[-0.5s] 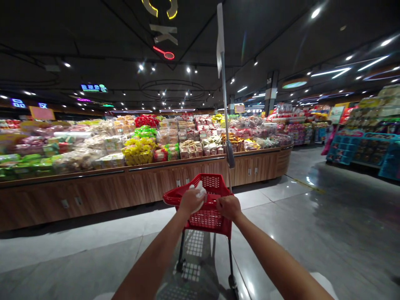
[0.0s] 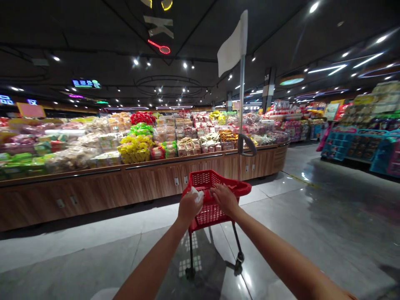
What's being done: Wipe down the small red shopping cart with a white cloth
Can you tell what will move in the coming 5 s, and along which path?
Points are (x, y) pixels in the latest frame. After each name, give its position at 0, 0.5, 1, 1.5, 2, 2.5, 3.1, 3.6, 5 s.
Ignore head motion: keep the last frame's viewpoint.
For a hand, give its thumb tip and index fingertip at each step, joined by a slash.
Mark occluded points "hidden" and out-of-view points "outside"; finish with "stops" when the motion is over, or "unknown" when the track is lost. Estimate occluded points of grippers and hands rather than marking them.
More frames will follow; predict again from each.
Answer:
small red shopping cart: (211, 203) (214, 208) (205, 207) (199, 208) (199, 209) (199, 210) (196, 210) (195, 209) (198, 213)
white cloth: (197, 196) (206, 206) (206, 203) (218, 197) (208, 205) (212, 204) (223, 206) (224, 205) hidden
left hand: (201, 196)/(199, 199) (206, 204)/(205, 209) (208, 199)/(207, 204) (220, 200)/(221, 197) (211, 206)/(211, 201) (210, 209)/(212, 202) (223, 207)/(226, 200) (224, 206)/(225, 200) unknown
right hand: (216, 192)/(213, 191) (226, 201)/(226, 206) (221, 199)/(225, 204) (223, 197)/(226, 202) (230, 197)/(233, 204) (231, 197)/(233, 203) (230, 197)/(233, 204) (228, 198)/(230, 204) (232, 196)/(232, 200)

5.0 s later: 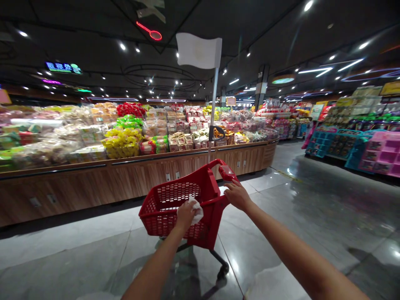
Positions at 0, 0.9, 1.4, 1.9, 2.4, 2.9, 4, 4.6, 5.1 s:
small red shopping cart: (188, 210) (188, 214) (189, 213) (189, 213) (194, 208) (195, 208) (204, 199) (204, 197) (203, 200)
white cloth: hidden (207, 217) (166, 232) (205, 216) (169, 230) (179, 228) (190, 231) (192, 228) (185, 230)
right hand: (223, 192)/(223, 196) (214, 199)/(218, 205) (213, 198)/(216, 204) (214, 199)/(217, 204) (216, 196)/(219, 201) (200, 222)/(197, 217) (206, 238)/(208, 233) (208, 232)/(208, 231) (213, 237)/(212, 235)

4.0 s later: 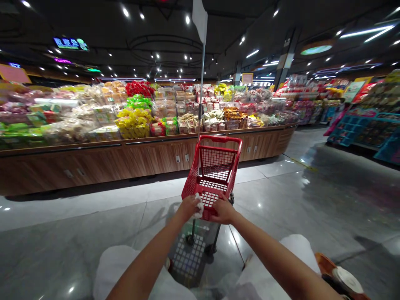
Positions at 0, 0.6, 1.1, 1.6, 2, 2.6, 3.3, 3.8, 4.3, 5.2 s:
small red shopping cart: (212, 180) (212, 178) (211, 181) (212, 185) (210, 188) (208, 182) (207, 182) (205, 182) (205, 182) (204, 179)
white cloth: (198, 207) (200, 205) (193, 206) (208, 213) (205, 214) (222, 205) (206, 214) (199, 213) (191, 213) (195, 207)
left hand: (198, 209)/(201, 203) (201, 207)/(204, 203) (191, 207)/(195, 204) (204, 214)/(209, 208) (202, 216)/(207, 208) (218, 210)/(221, 202) (216, 219)/(217, 210) (201, 217)/(205, 210) (191, 217)/(196, 211) (197, 209)/(199, 206)
right hand: (213, 214)/(214, 210) (215, 209)/(215, 209) (220, 214)/(219, 212) (205, 173)/(208, 178) (200, 181)/(202, 186) (219, 209)/(218, 209) (219, 206)/(218, 212) (219, 204)/(220, 210) (217, 205)/(218, 211) (219, 202)/(218, 205)

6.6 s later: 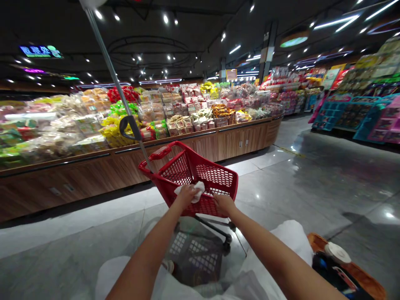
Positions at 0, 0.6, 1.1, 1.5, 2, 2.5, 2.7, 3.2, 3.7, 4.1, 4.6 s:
small red shopping cart: (195, 184) (188, 188) (186, 191) (187, 192) (185, 191) (186, 192) (186, 191) (188, 192) (187, 191) (191, 190) (195, 182)
white cloth: (195, 192) (200, 197) (187, 198) (178, 197) (201, 200) (161, 192) (190, 198) (164, 195) (183, 194) (132, 196) (172, 185)
left hand: (194, 194)/(198, 191) (198, 201)/(202, 196) (189, 202)/(188, 195) (181, 199)/(181, 196) (204, 204)/(202, 197) (164, 195)/(166, 194) (193, 200)/(193, 197) (167, 197)/(170, 193) (184, 197)/(188, 193) (131, 206)/(140, 202) (173, 190)/(175, 182)
right hand: (213, 198)/(214, 199) (214, 206)/(213, 201) (212, 207)/(212, 202) (215, 205)/(215, 202) (213, 205)/(211, 202) (214, 204)/(214, 201) (213, 205)/(212, 202) (218, 203)/(218, 201) (194, 200)/(188, 192) (202, 195)/(197, 189) (179, 178)/(177, 178)

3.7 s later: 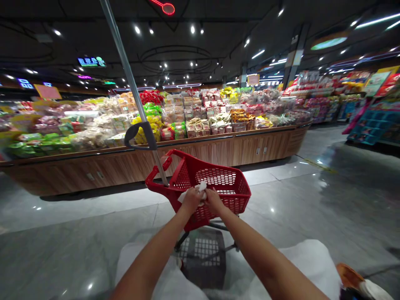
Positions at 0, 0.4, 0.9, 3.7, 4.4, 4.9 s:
small red shopping cart: (202, 190) (205, 190) (211, 182) (213, 182) stops
white cloth: (198, 192) (154, 187) (189, 181) hidden (205, 171) (190, 171)
left hand: (199, 195)/(203, 192) (152, 196)/(160, 193) (190, 186)/(192, 180) unknown
right hand: (208, 200)/(202, 191) (216, 196)/(211, 189) (196, 176)/(193, 176) (215, 181)/(219, 185) (220, 181)/(223, 185) (233, 181)/(235, 185)

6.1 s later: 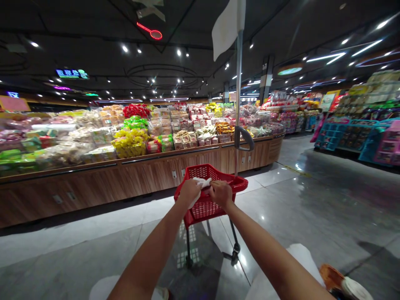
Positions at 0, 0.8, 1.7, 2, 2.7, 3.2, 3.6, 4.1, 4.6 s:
small red shopping cart: (208, 197) (209, 196) (200, 197) (196, 198) (194, 198) (193, 199) (195, 201) (198, 201) (199, 203)
white cloth: (201, 185) (191, 194) (215, 200) (224, 198) (219, 204) (224, 206) (191, 210) (214, 207) (218, 210)
left hand: (201, 184)/(202, 186) (190, 189)/(191, 189) (218, 205)/(213, 192) (229, 208)/(226, 188) (223, 202)/(223, 193) (223, 201)/(224, 191) (193, 204)/(194, 201) (209, 205)/(210, 201) (218, 209)/(217, 199)
right hand: (211, 187)/(209, 187) (221, 187)/(215, 184) (228, 190)/(229, 195) (227, 191)/(224, 192) (228, 191)/(226, 196) (228, 190)/(227, 195) (234, 186)/(234, 191) (220, 199)/(217, 189) (225, 195)/(227, 199)

